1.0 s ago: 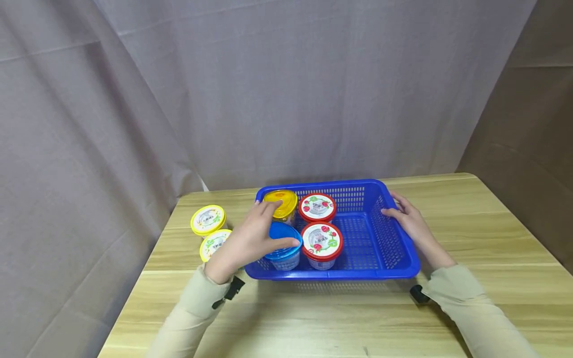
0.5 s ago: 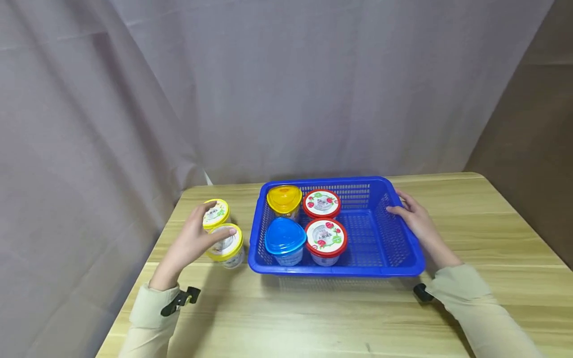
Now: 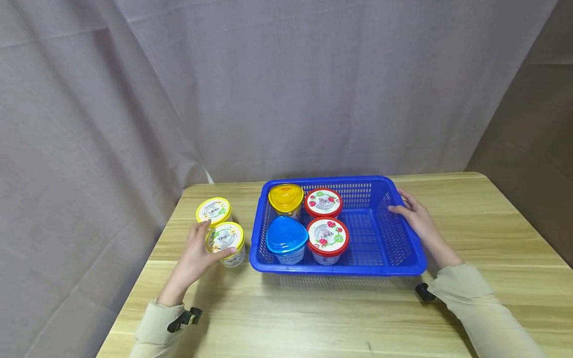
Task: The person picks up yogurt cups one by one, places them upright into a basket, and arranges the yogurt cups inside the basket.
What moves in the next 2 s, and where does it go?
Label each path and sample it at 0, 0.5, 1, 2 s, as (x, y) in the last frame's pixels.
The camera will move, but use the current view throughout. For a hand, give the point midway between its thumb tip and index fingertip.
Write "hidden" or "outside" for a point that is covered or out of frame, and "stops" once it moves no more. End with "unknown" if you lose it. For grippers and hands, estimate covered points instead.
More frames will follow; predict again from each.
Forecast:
yogurt cup with yellow-rimmed white lid: (227, 244) (229, 244) (224, 240) (314, 159)
left hand: (232, 233) (234, 240) (228, 234) (312, 147)

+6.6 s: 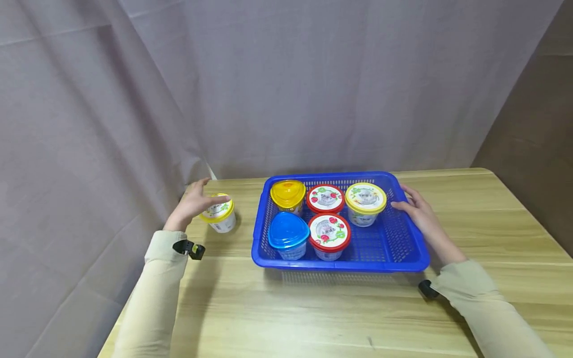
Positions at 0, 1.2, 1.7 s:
yogurt cup with yellow-rimmed white lid: (220, 214) (223, 182) (289, 158)
left hand: (229, 187) (231, 175) (298, 153)

